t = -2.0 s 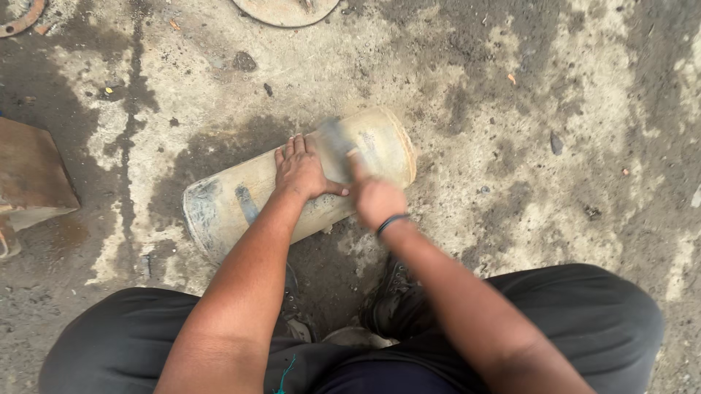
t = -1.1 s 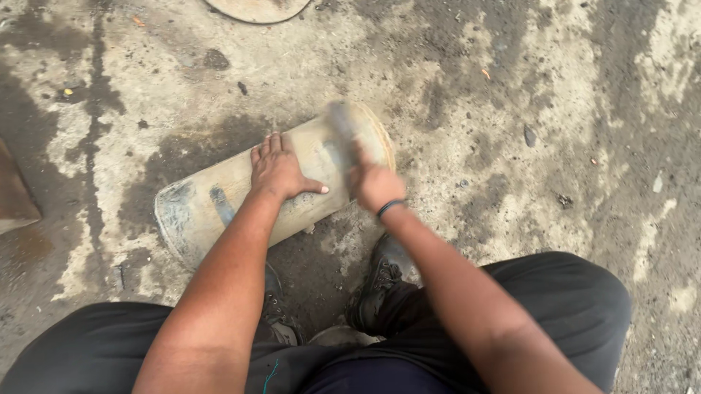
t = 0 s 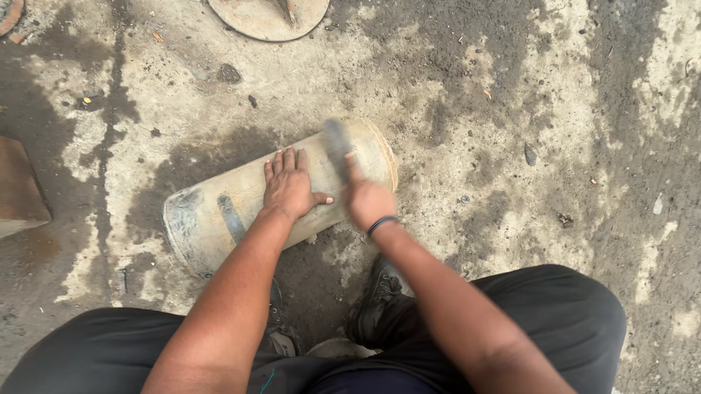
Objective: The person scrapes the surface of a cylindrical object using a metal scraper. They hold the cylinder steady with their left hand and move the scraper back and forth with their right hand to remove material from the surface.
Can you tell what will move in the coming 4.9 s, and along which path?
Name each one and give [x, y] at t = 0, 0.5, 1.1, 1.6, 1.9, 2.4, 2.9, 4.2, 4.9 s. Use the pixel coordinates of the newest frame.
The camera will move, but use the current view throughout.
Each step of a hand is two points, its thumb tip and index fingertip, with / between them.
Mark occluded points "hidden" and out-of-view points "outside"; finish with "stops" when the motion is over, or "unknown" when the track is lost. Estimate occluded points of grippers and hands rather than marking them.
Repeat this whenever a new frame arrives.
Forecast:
gray hand scraper brush: [346, 155] [326, 167] [378, 141] [384, 142] [347, 158] [376, 141] [381, 138] [382, 136] [346, 157]
dusty beige cylindrical tank: [279, 196] [276, 189] [276, 189] [276, 184] [279, 185] [276, 187] [274, 183] stops
left hand: [335, 202]/[299, 147] [329, 209]/[297, 148] [328, 212]/[291, 143] [322, 205]/[287, 140] [323, 203]/[288, 139] [323, 207]/[288, 140] [322, 204]/[288, 138] [317, 205]/[293, 137] [317, 205]/[287, 137]
right hand: [351, 184]/[359, 153] [339, 188]/[349, 156] [371, 169]/[382, 141] [371, 174]/[387, 148] [353, 180]/[355, 162] [365, 175]/[380, 150] [367, 172]/[385, 144] [370, 170]/[384, 140] [343, 191]/[354, 180]

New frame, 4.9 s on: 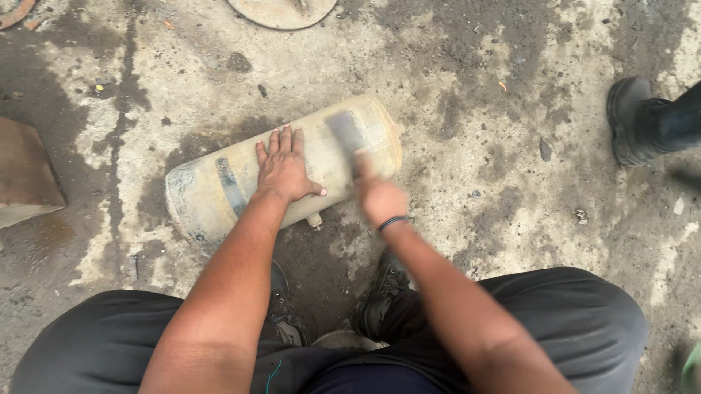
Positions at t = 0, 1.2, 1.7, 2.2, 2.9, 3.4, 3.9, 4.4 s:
gray hand scraper brush: [355, 149] [345, 154] [331, 160] [341, 148] [363, 139] [342, 145] [343, 142] [320, 101]
dusty beige cylindrical tank: [283, 171] [277, 166] [277, 162] [278, 162] [277, 161] [276, 161] [276, 158] [279, 163]
left hand: [325, 198]/[296, 127] [318, 181]/[293, 120] [319, 189]/[292, 116] [319, 188]/[292, 116] [319, 186]/[290, 115] [319, 186]/[290, 115] [317, 183]/[282, 109] [319, 184]/[288, 115]
right hand: [351, 184]/[363, 172] [354, 189]/[359, 157] [346, 189]/[347, 153] [348, 184]/[348, 153] [364, 171]/[370, 142] [349, 180]/[354, 146] [347, 180]/[357, 149] [320, 126]/[326, 88]

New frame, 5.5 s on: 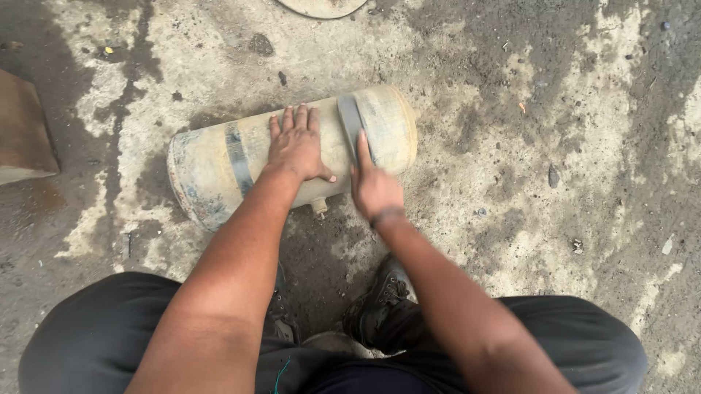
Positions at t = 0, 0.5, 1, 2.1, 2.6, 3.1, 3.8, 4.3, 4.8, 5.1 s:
gray hand scraper brush: [357, 134] [363, 186] [356, 136] [350, 104] [348, 113] [354, 156] [348, 125] [354, 169] [362, 179] [350, 110]
right hand: [352, 168]/[367, 137] [355, 205]/[371, 174] [351, 171]/[367, 138] [344, 129]/[358, 95] [344, 144]/[359, 111] [349, 189]/[365, 159] [344, 162]/[358, 129] [349, 201]/[365, 168] [354, 197]/[371, 166] [346, 137]/[357, 102]

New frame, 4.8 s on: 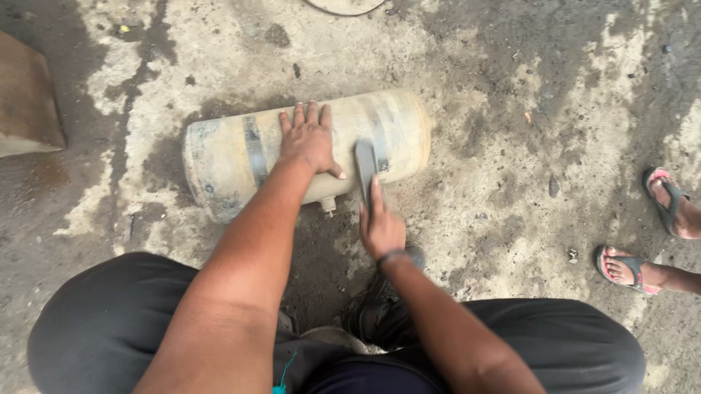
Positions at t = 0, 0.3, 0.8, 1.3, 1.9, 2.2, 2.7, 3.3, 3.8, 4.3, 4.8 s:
gray hand scraper brush: [370, 176] [362, 108] [371, 139] [375, 186] [389, 185] [383, 103] [401, 141] [410, 147] [412, 177] [418, 130] [399, 98]
left hand: [343, 180]/[324, 104] [343, 189]/[326, 111] [343, 181]/[324, 103] [338, 175]/[323, 101] [341, 176]/[326, 102] [341, 186]/[327, 108] [339, 176]/[338, 103] [338, 173]/[338, 101] [349, 167]/[335, 97] [350, 172]/[339, 102] [353, 184]/[344, 112]
right hand: [361, 194]/[380, 164] [357, 134]/[369, 100] [362, 174]/[380, 147] [364, 203]/[384, 171] [379, 199]/[398, 170] [378, 128]/[393, 92] [391, 168]/[413, 142] [400, 173]/[423, 148] [396, 189]/[421, 160] [402, 162]/[426, 135] [390, 124]/[411, 92]

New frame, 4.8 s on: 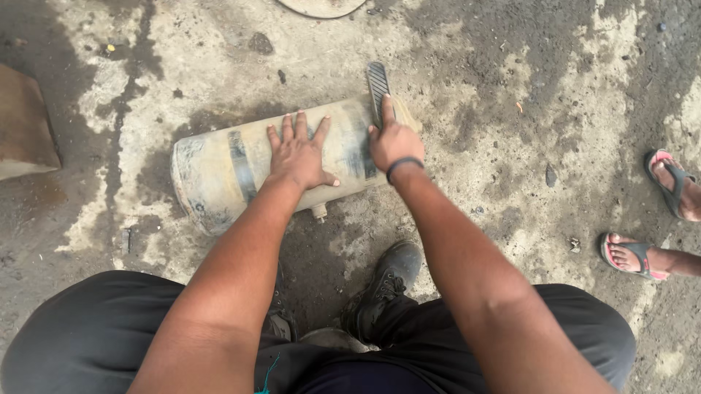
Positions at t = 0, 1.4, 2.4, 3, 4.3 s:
gray hand scraper brush: [382, 97] [334, 103] [319, 127] [329, 144] [345, 152]
dusty beige cylindrical tank: [294, 163] [291, 149] [288, 136] [289, 137] [314, 141]
left hand: [341, 187]/[327, 115] [309, 185]/[271, 112] [303, 170]/[280, 98] [299, 172]/[276, 102] [246, 139]/[186, 115]
right hand: [375, 124]/[394, 91] [329, 136]/[343, 98] [318, 158]/[333, 125] [331, 177]/[341, 144] [355, 151]/[378, 136]

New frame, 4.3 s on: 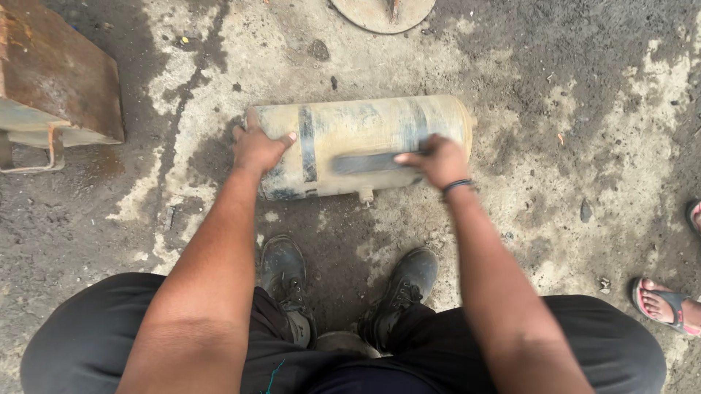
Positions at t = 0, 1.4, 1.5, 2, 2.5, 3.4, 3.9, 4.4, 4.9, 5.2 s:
gray hand scraper brush: [386, 161] [351, 167] [354, 166] [352, 157] [342, 159] [357, 156] [383, 152] [399, 147] [425, 146] [353, 150]
right hand: [397, 161]/[420, 149] [370, 166]/[393, 158] [373, 163]/[393, 154] [367, 158]/[391, 147] [357, 157]/[381, 146] [369, 158]/[394, 160] [395, 155]/[415, 153] [405, 151]/[428, 160] [432, 148]/[458, 148] [367, 151]/[396, 153]

